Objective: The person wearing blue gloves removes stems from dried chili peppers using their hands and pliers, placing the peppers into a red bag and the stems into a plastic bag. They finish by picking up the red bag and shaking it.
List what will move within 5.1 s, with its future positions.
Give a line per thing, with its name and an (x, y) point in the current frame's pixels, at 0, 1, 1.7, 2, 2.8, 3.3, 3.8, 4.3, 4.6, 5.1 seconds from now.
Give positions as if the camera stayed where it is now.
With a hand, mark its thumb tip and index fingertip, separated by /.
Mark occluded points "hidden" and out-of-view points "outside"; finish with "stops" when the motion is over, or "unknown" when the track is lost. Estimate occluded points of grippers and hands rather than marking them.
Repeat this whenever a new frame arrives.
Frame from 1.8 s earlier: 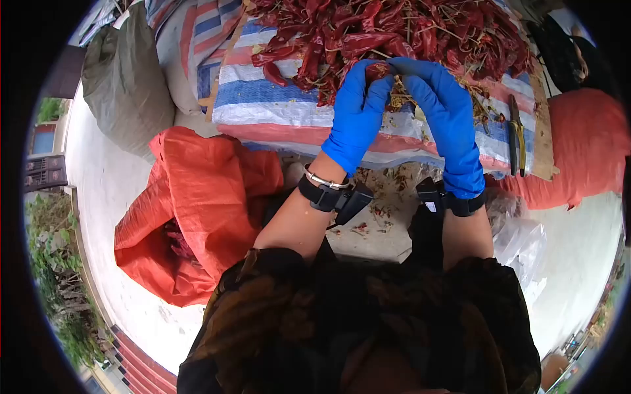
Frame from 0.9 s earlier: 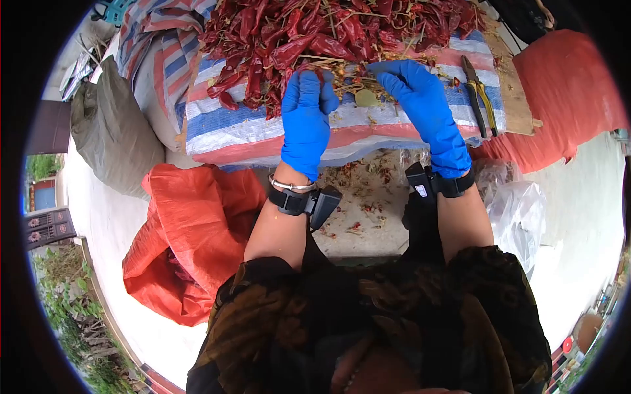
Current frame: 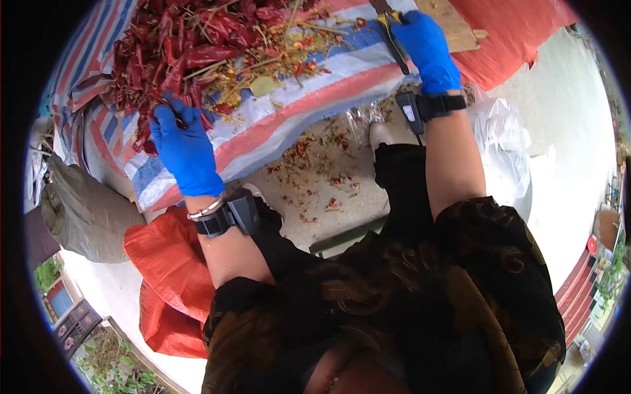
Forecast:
yellow and black pliers: (388, 22) (225, 81) (223, 132) (219, 136) (231, 140) (258, 78) (235, 129) (216, 146) (216, 147) (232, 143)
dried red chili pepper: (174, 110) (172, 110) (176, 112) (182, 111) (188, 109) (185, 111) (182, 114) (176, 113) (178, 115) (177, 119)
left hand: (161, 106)/(168, 95) (180, 112)/(173, 99) (182, 116)/(171, 105) (187, 119)/(176, 104) (189, 117)/(183, 106) (167, 112)/(178, 93) (170, 120)/(170, 114) (167, 122)/(165, 115) (171, 120)/(171, 112) (174, 124)/(173, 114)
right hand: (399, 20)/(403, 14) (254, 114)/(232, 107) (257, 158)/(245, 163) (251, 149)/(239, 165) (243, 127)/(259, 154) (268, 80)/(255, 101) (260, 140)/(257, 158) (245, 147)/(246, 179) (245, 142)/(248, 180) (247, 126)/(248, 160)

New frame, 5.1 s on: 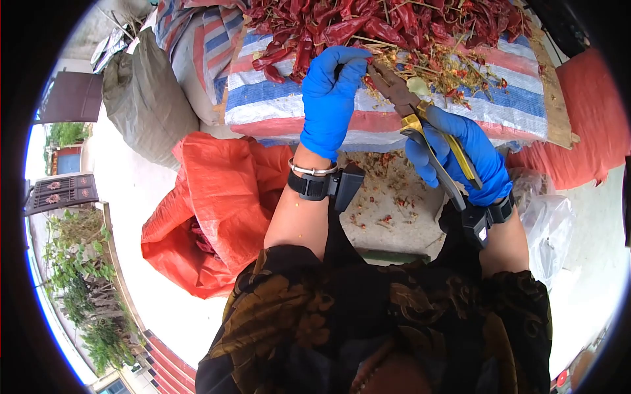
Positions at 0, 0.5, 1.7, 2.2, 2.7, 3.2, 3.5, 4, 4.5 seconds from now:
yellow and black pliers: (412, 114) (408, 110) (411, 115) (415, 109) (413, 100) (411, 110) (409, 111) (409, 113) (412, 117)
dried red chili pepper: (367, 62) (337, 52) (365, 58) (349, 50) (359, 48) (366, 55) (364, 58) (364, 59) (377, 70)
left hand: (362, 64)/(365, 55) (325, 56)/(323, 47) (359, 72)/(352, 62) (348, 61)/(338, 50) (347, 56)/(348, 40) (355, 58)/(359, 48) (351, 57)/(356, 52) (352, 59)/(357, 55) (369, 68)/(371, 66)
right hand: (435, 111)/(418, 136) (434, 117)/(416, 148) (443, 103)/(423, 146) (438, 105)/(416, 131) (431, 114)/(405, 139) (429, 124)/(412, 150) (425, 122)/(404, 140) (427, 121)/(411, 152) (430, 122)/(415, 155)

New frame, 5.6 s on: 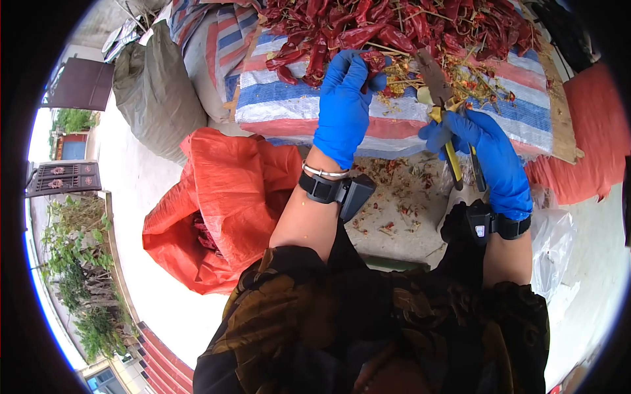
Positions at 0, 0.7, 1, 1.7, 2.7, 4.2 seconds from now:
yellow and black pliers: (442, 103) (519, 91) (519, 89) (522, 104) stops
dried red chili pepper: (372, 61) (333, 64) hidden hidden hidden hidden
left hand: (357, 64)/(358, 53) (314, 62)/(333, 59) (168, 165)/(176, 151) (229, 171)/(205, 131) (360, 74)/(363, 65) (381, 63)/(379, 55)
right hand: (452, 118)/(438, 144) (510, 104)/(522, 106) (514, 103)/(525, 106) (439, 102)/(437, 79) (394, 72)/(390, 47) (410, 68)/(409, 65)

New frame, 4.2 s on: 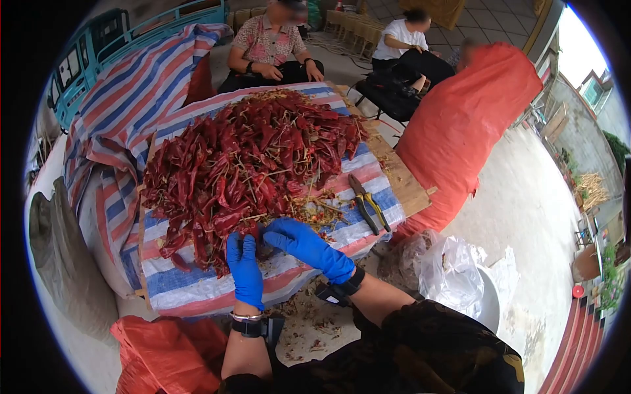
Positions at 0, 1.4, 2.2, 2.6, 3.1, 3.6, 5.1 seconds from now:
handful of dried red chili peppers: (252, 236) (266, 241) (219, 253) (210, 260) (210, 254) (258, 251) (250, 247)
left hand: (248, 238)/(244, 229) (268, 247)/(264, 238) (232, 239)/(225, 238) (219, 244)/(216, 248) (226, 243)/(219, 241) (276, 252)/(259, 242) (270, 249)/(263, 240)
right hand: (270, 239)/(268, 234) (279, 224)/(268, 228) (294, 210)/(289, 190) (247, 236)/(228, 213) (245, 243)/(238, 232) (266, 236)/(265, 228) (296, 204)/(297, 189)

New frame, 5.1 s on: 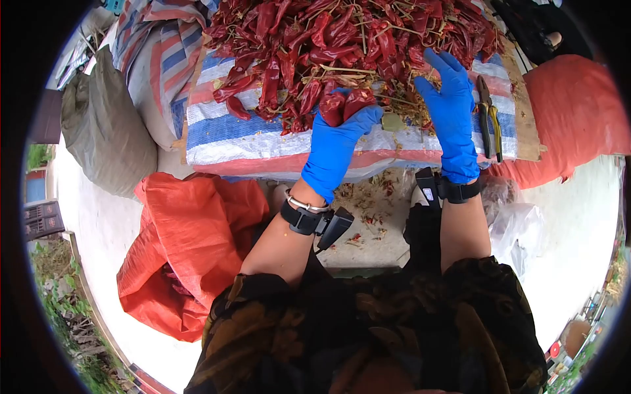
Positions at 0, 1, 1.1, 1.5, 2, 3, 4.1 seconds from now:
handful of dried red chili peppers: (345, 104) (326, 97) (326, 97) (349, 107) (330, 103) (343, 107) (320, 102)
dried red chili pepper: hidden (397, 69) (391, 77) (385, 103) hidden hidden hidden
left hand: (375, 116)/(368, 101) (350, 94)/(354, 83) (352, 95)/(353, 81) (377, 113)/(373, 91) (357, 96)/(350, 86) (349, 100)/(362, 92) (343, 97)/(337, 85)
right hand: (424, 75)/(431, 58) (409, 80)/(413, 46) (403, 85)/(402, 53) (395, 86)/(384, 69) (371, 105)/(370, 84) (393, 89)/(388, 106) (395, 81)/(405, 68)

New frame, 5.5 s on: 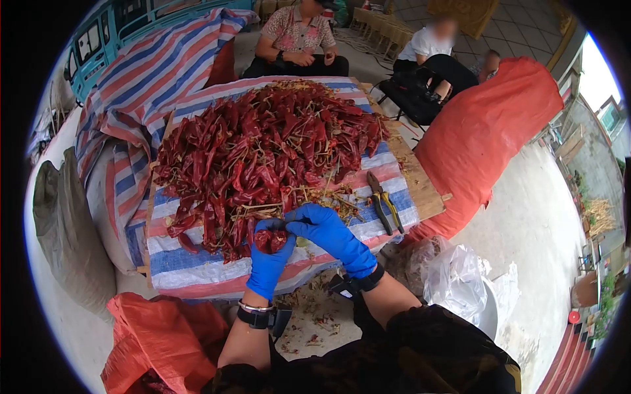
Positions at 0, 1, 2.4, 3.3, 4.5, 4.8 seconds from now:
handful of dried red chili peppers: (270, 239) (269, 232) (205, 242) (217, 238) (220, 235) (266, 240)
left hand: (291, 236)/(280, 226) (284, 227)/(285, 226) (220, 233)/(214, 224) (233, 228)/(225, 218) (248, 231)/(233, 218) (278, 243)/(263, 226)
right hand: (292, 227)/(291, 220) (292, 213)/(292, 218) (255, 240)/(249, 230) (264, 223)/(252, 223) (263, 221)/(257, 216) (270, 222)/(271, 220)

